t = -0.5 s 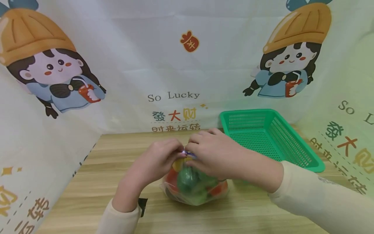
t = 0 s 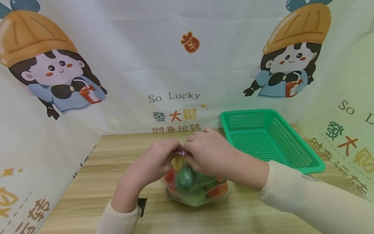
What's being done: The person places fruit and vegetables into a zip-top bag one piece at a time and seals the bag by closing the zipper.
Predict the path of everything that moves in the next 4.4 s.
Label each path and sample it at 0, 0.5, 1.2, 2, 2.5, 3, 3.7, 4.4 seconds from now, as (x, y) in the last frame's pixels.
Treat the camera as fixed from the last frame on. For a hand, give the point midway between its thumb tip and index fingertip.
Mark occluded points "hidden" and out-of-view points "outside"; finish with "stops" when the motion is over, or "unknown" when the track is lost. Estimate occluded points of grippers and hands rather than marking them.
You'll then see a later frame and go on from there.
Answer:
clear zip-top bag of fruit and vegetables: (195, 178) (195, 178) (195, 179) (197, 178) (191, 174) (192, 176) (172, 178) (190, 176)
left hand: (179, 151) (176, 154) (172, 159) (189, 163) (178, 160) (177, 161) (154, 159) (178, 155)
right hand: (182, 153) (188, 157) (198, 161) (200, 161) (215, 160) (216, 174) (184, 159) (192, 162)

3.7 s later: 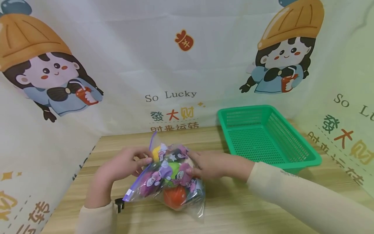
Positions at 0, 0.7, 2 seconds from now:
clear zip-top bag of fruit and vegetables: (170, 177) (188, 173) (187, 166)
left hand: (152, 158) (175, 153) (181, 168)
right hand: (182, 157) (190, 160) (186, 172)

